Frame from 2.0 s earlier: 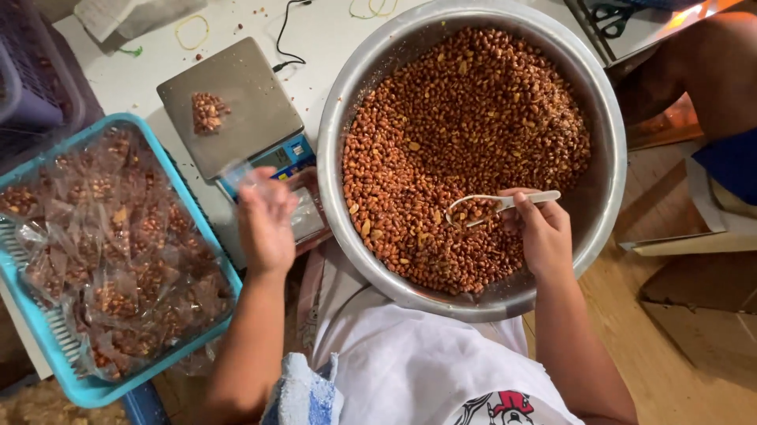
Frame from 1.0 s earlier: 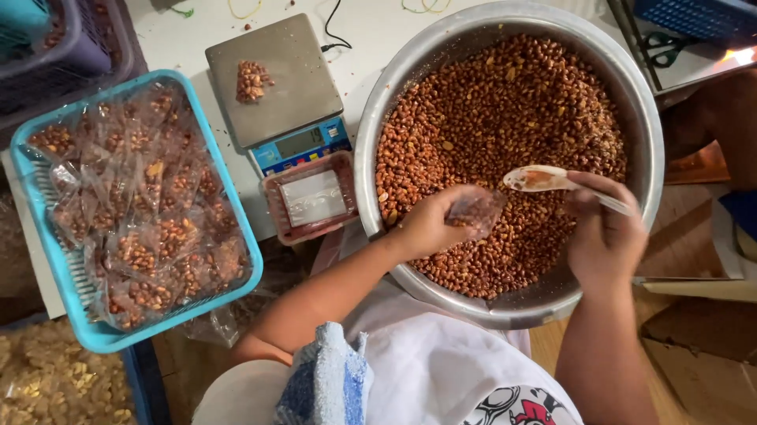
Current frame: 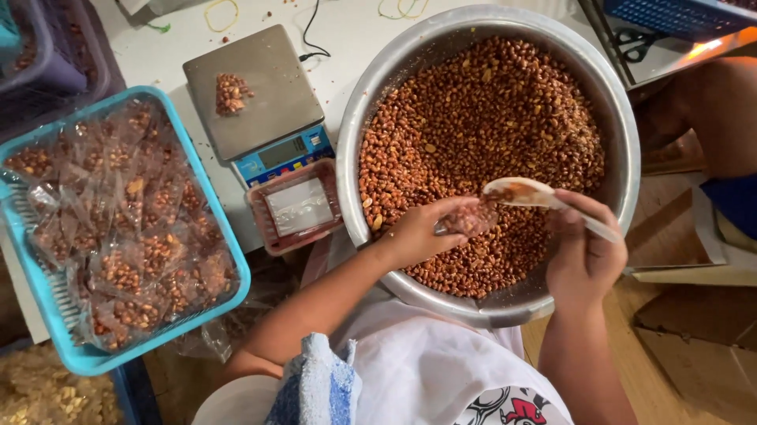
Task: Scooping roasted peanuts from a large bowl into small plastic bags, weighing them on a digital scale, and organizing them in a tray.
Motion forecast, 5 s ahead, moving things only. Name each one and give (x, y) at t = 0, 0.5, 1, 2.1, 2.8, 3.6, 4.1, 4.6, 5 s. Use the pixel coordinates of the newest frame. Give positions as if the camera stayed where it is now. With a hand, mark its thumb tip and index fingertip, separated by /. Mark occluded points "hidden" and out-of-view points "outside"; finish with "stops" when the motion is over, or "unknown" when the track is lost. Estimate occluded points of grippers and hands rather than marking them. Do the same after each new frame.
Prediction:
white plastic spoon: (548, 198) (554, 213) (540, 219) (492, 228) (496, 203) (553, 209) (543, 218) (538, 221) (510, 244)
small clear peanut bag: (468, 218) (308, 145) (271, 87) (234, 118) (234, 118) (234, 118) (242, 132) (396, 206) (415, 207)
small clear peanut bag: hidden hidden hidden hidden (349, 190) (370, 116) (235, 85) stops
left hand: (465, 240)/(477, 200) (305, 148)/(315, 148) (259, 90)/(226, 72) (302, 215)/(298, 202) (356, 184)/(364, 189) (359, 116)/(378, 127) (268, 132)/(255, 128) (393, 199)/(397, 169) (409, 194)/(416, 179)
right hand: (572, 210)/(561, 198) (581, 216)/(570, 206) (565, 221)/(556, 213) (505, 232)/(497, 233) (514, 191)/(502, 191) (577, 220)/(570, 208) (565, 221)/(556, 213) (560, 228)/(552, 218) (524, 245)/(514, 237)

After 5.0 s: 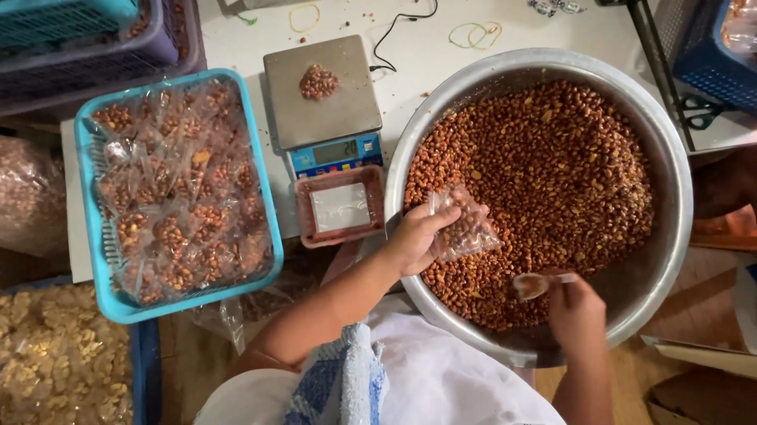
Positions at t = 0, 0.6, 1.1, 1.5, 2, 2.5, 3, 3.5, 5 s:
white plastic spoon: (544, 282) (548, 272) (548, 272) (558, 270) (569, 272) (574, 271) (574, 270) (574, 274) (558, 271)
small clear peanut bag: (462, 226) (464, 241) (442, 226) (305, 85) (300, 109) (300, 109) (300, 109) (300, 109) (301, 78)
small clear peanut bag: (318, 81) (318, 81) (318, 81) (318, 81) (450, 209) (470, 245) (465, 247) (446, 219) (306, 75)
left hand: (459, 212)/(467, 199) (459, 202)/(481, 211) (438, 214)/(458, 221) (337, 110)/(322, 80) (439, 190)/(453, 185) (470, 243)/(488, 223) (466, 236)/(475, 226) (451, 194)/(463, 204) (319, 109)/(319, 94)
right hand: (560, 287)/(549, 277) (568, 267)/(551, 267) (569, 266)/(554, 264) (580, 268)/(565, 265) (594, 274)/(581, 267) (597, 273)/(583, 267) (597, 273)/(583, 267) (596, 275)/(584, 268) (582, 272)/(569, 267)

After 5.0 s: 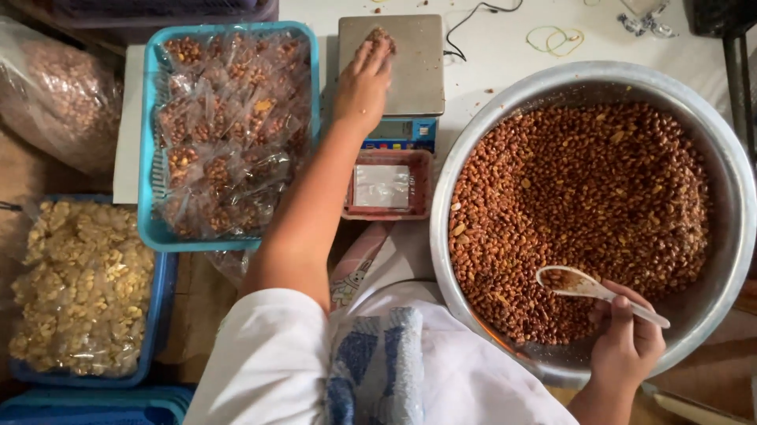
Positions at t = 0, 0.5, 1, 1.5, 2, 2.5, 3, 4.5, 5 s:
white plastic spoon: (598, 292) (589, 271) (593, 278) (601, 289) (609, 245) (573, 270) (616, 275) (587, 265) (617, 242)
small clear peanut bag: (378, 45) (176, 132) (174, 160) (183, 115) hidden hidden hidden hidden hidden
small clear peanut bag: (383, 42) (184, 126) (172, 157) (186, 109) hidden hidden hidden hidden hidden
small clear peanut bag: hidden hidden hidden hidden hidden (403, 150) (550, 266) (402, 77) (402, 77)
small clear peanut bag: hidden hidden hidden hidden hidden hidden hidden (390, 154) (549, 239)
left hand: (387, 81)/(390, 66) (179, 123)/(181, 120) (203, 148)/(148, 138) (213, 106)/(164, 106) (378, 204)/(395, 181) (398, 144)/(411, 148) (538, 281)/(548, 263) (385, 151)/(395, 156) (547, 263)/(548, 232)
right hand: (625, 297)/(610, 289) (614, 269)/(604, 266) (613, 269)/(605, 267) (620, 287)/(612, 279) (612, 258)/(607, 251) (594, 267)/(581, 266) (650, 311)/(633, 290) (611, 264)/(591, 260) (634, 245)/(621, 235)

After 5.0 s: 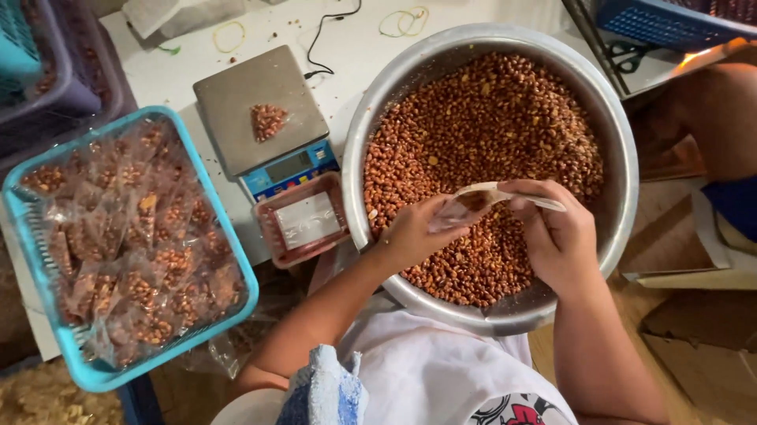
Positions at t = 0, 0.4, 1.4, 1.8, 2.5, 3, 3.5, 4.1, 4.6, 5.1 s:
white plastic spoon: (506, 195) (541, 180) (536, 206) (552, 209) (498, 216) (527, 212) (548, 214) (540, 213) (534, 213) (530, 212)
small clear peanut bag: (269, 122) (269, 122) (401, 154) (473, 223) (254, 82) (248, 134) (248, 134) (242, 125) outside (53, 198)
small clear peanut bag: (460, 211) (457, 223) (242, 112) (242, 112) (365, 182) (446, 228) (409, 206) (240, 121) (3, 192) (56, 192)
left hand: (469, 231)/(460, 202) (464, 227)/(471, 215) (421, 187)/(415, 180) (470, 253)/(487, 205) (276, 92)/(252, 75) (456, 247)/(463, 211) (409, 207)/(416, 209) (249, 134)/(246, 122) (30, 197)/(32, 198) (88, 178)/(25, 187)
right hand: (520, 192)/(506, 187) (566, 173)/(549, 169) (555, 204)/(543, 197) (575, 223)/(569, 207) (517, 217)/(505, 213) (547, 217)/(537, 206) (576, 223)/(567, 207) unknown

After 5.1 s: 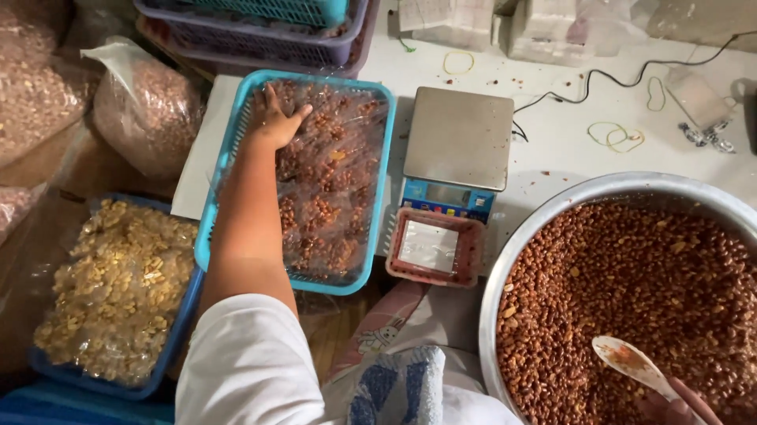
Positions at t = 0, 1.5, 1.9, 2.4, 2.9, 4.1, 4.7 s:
white plastic spoon: (645, 372) (659, 373) (596, 380) (660, 389) (676, 388) (628, 357) (670, 354)
small clear peanut bag: hidden (460, 217) (505, 260) (579, 332) (597, 356) (469, 150) (469, 150)
left hand: (310, 103)/(265, 82) (466, 224)/(478, 219) (504, 241)/(529, 232) (566, 308)/(589, 306) (592, 375)/(600, 353) (416, 248)/(420, 231) (550, 278)/(545, 281)
right hand: (665, 385)/(668, 375) (673, 392)/(668, 374) (608, 381)/(593, 377) (690, 398)/(674, 382) (700, 415)/(693, 392) (663, 366)/(639, 351) (713, 366)/(683, 350)

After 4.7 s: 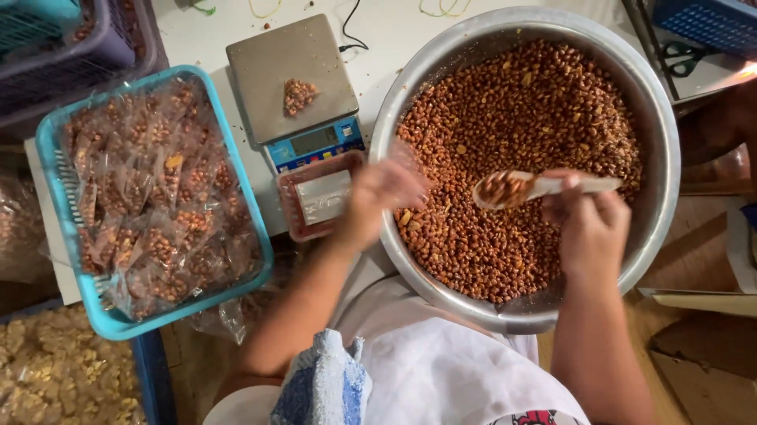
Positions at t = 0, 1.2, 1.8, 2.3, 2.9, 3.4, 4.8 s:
white plastic spoon: (542, 187) (543, 240) (568, 216) (592, 216) (580, 226) (571, 230) (576, 234)
small clear peanut bag: (299, 97) (299, 97) (421, 168) (488, 235) (264, 69) (277, 107) (277, 107)
small clear peanut bag: (400, 175) (292, 78) (270, 69) (270, 69) (270, 69) (475, 197) (475, 235)
left hand: (409, 178)/(411, 183) (308, 91)/(311, 79) (423, 185)/(434, 188) (486, 248)/(500, 228) (317, 94)/(278, 60) (457, 185)/(470, 168) (468, 209)/(491, 212)
right hand: (574, 178)/(550, 177) (560, 237)/(546, 235) (598, 218)/(581, 211) (625, 224)/(610, 211) (609, 232)/(593, 222) (601, 236)/(585, 225) (603, 239)/(588, 230)

